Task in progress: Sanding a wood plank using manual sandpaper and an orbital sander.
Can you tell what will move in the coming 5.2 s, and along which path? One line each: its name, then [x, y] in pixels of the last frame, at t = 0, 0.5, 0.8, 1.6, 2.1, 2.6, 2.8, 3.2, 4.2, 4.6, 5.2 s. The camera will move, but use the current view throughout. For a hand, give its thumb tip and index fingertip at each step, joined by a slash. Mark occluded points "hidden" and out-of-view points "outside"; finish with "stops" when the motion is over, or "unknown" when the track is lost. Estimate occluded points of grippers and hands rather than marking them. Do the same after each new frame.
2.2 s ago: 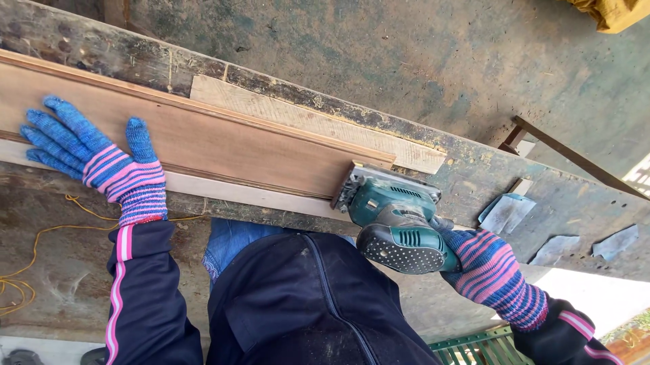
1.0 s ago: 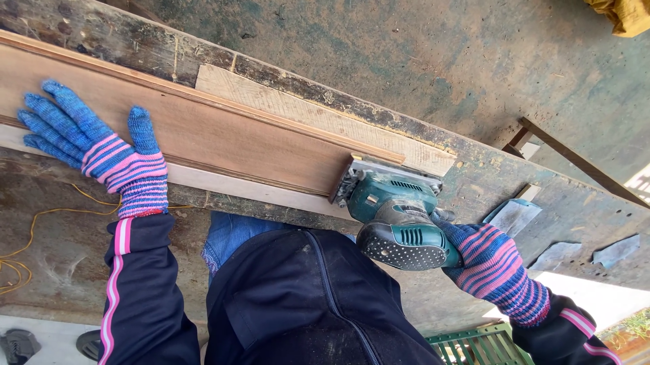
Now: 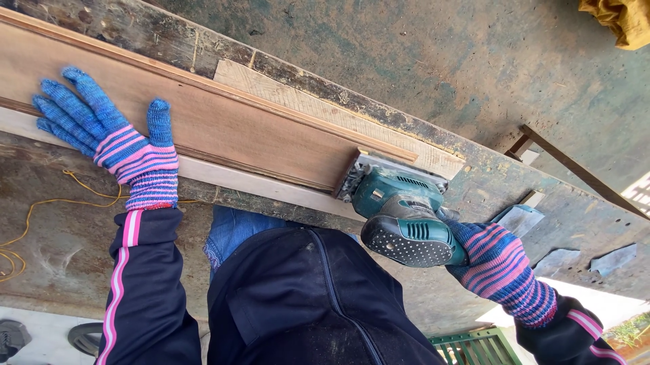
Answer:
teal orbital sander: [401, 210] [399, 209] [396, 209] [375, 207] [360, 203] [326, 207] [308, 207] [301, 197] [273, 180] [243, 164] [211, 158]
wide grooved wood plank: [203, 119] [200, 117] [198, 116] [183, 116] [175, 115] [144, 112] [135, 111] [129, 111] [146, 109] [143, 114] [90, 111]
left hand: [169, 102]/[70, 73] [174, 102]/[74, 72] [176, 103]/[73, 69] [178, 106]/[80, 71] [178, 109]/[82, 75] [169, 119]/[69, 82] [170, 121]/[71, 87] [169, 123]/[73, 88] outside outside outside
right hand: [440, 261]/[430, 228] [435, 261]/[428, 227] [433, 260]/[428, 227] [409, 264]/[404, 232] [388, 263]/[389, 228] [350, 270]/[354, 233] [330, 274]/[333, 230] [323, 262]/[328, 224] [296, 246]/[307, 211] [267, 235]/[274, 200] [229, 230]/[243, 189]

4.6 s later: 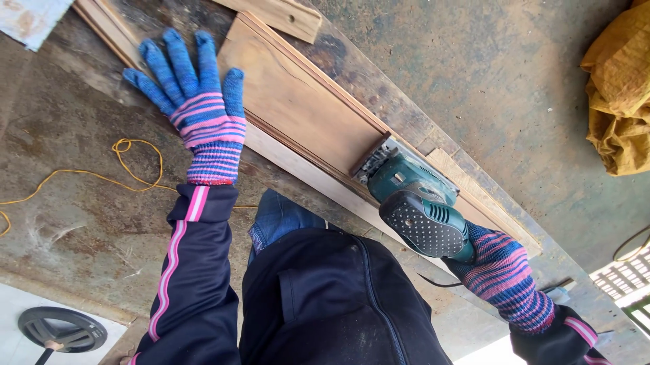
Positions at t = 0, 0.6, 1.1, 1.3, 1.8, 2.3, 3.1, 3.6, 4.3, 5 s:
teal orbital sander: [414, 198] [389, 186] [334, 157] [315, 150] [272, 122] [225, 86] outside [609, 349] [588, 325] [556, 330]
wide grooved wood plank: [350, 142] [344, 137] [266, 96] [224, 78] [224, 78] [224, 78] [224, 78] [353, 135] [417, 163] [396, 144]
left hand: [238, 77]/[200, 34] [243, 91]/[228, 83] [221, 97]/[212, 91] [179, 95]/[167, 81] [185, 116]/[168, 100] [187, 118]/[171, 105] [200, 131]/[191, 112] [389, 173]/[396, 132] [465, 181]/[471, 159] [457, 134]/[441, 110]
right hand: [439, 258]/[444, 231] [419, 250]/[430, 219] [388, 223]/[397, 198] [376, 219]/[383, 191] [347, 200]/[357, 168] [327, 173]/[336, 138] [530, 244]/[577, 175] [539, 355]/[549, 341] [527, 252]/[526, 250] [513, 259]/[520, 265]

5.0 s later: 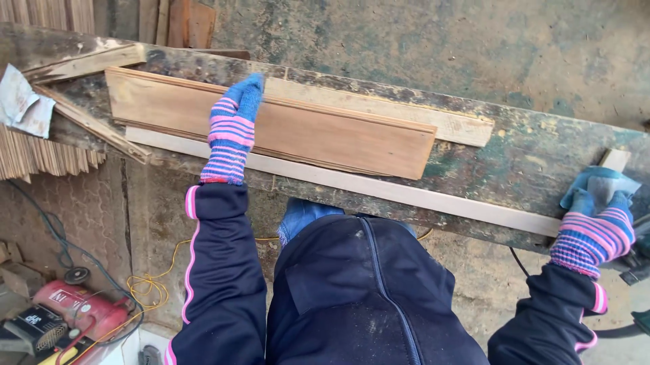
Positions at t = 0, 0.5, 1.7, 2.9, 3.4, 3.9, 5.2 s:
wide grooved wood plank: [269, 124] [266, 127] [271, 136] [271, 136] [276, 142] [270, 147] [266, 98]
blue-grey sandpaper sheet: [599, 187] [537, 190] [350, 184] [310, 192] [408, 129] [428, 126] [359, 76]
left hand: [253, 87]/[253, 81] [232, 121]/[216, 82] [274, 186]/[306, 150] [288, 186]/[312, 193] [218, 129]/[190, 90] [216, 129]/[188, 89] [183, 98]/[155, 89]
right hand: [581, 192]/[612, 198] [455, 200]/[464, 204] [321, 248]/[337, 226] [312, 213]/[314, 198] [342, 125]/[351, 110] [332, 111]/[343, 86] [257, 128]/[251, 120]

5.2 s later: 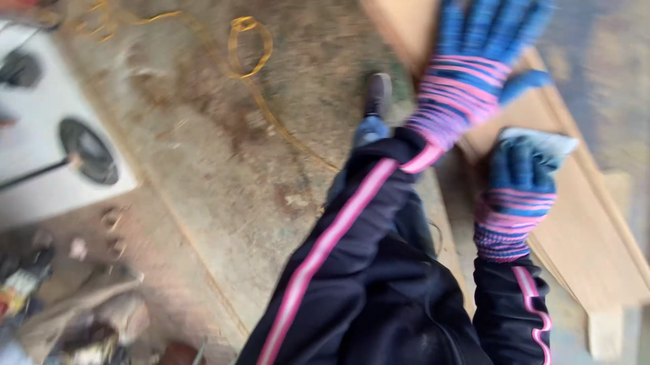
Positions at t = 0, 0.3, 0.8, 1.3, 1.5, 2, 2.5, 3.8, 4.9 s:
wide grooved wood plank: [523, 127] [420, 117] [421, 118] [424, 114] [427, 114] [432, 132] [450, 149] [455, 148] [443, 143]
blue-grey sandpaper sheet: [540, 147] [583, 249] [603, 288] [600, 294] [509, 175] [514, 227] [562, 275] [486, 216] [536, 208]
left hand: [532, 77]/[521, 6] [487, 82]/[483, 5] [498, 93]/[486, 15] [506, 93]/[493, 15] [501, 91]/[491, 13] [482, 102]/[507, 37] [472, 137]/[535, 95] [478, 125]/[543, 85] [473, 127]/[544, 87]
right hand: [512, 178]/[518, 164] [536, 241]/[569, 226] [551, 265]/[583, 255] [562, 267]/[588, 258] [474, 198]/[508, 174] [468, 228]/[495, 209] [491, 227]/[505, 218] [481, 213]/[473, 224] [543, 218]/[539, 222]

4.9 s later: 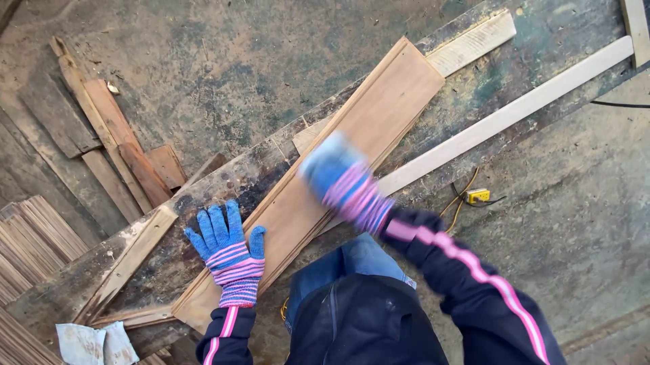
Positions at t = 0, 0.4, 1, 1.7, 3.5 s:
wide grooved wood plank: [308, 191] [306, 196] [299, 203] [302, 194] [295, 196]
blue-grey sandpaper sheet: [325, 155] [311, 190] [324, 164] [396, 73] [409, 70]
right hand: [335, 145]/[339, 147] [314, 186]/[313, 178] [330, 173]/[326, 162] [379, 101]/[373, 80] [409, 87]/[403, 74]

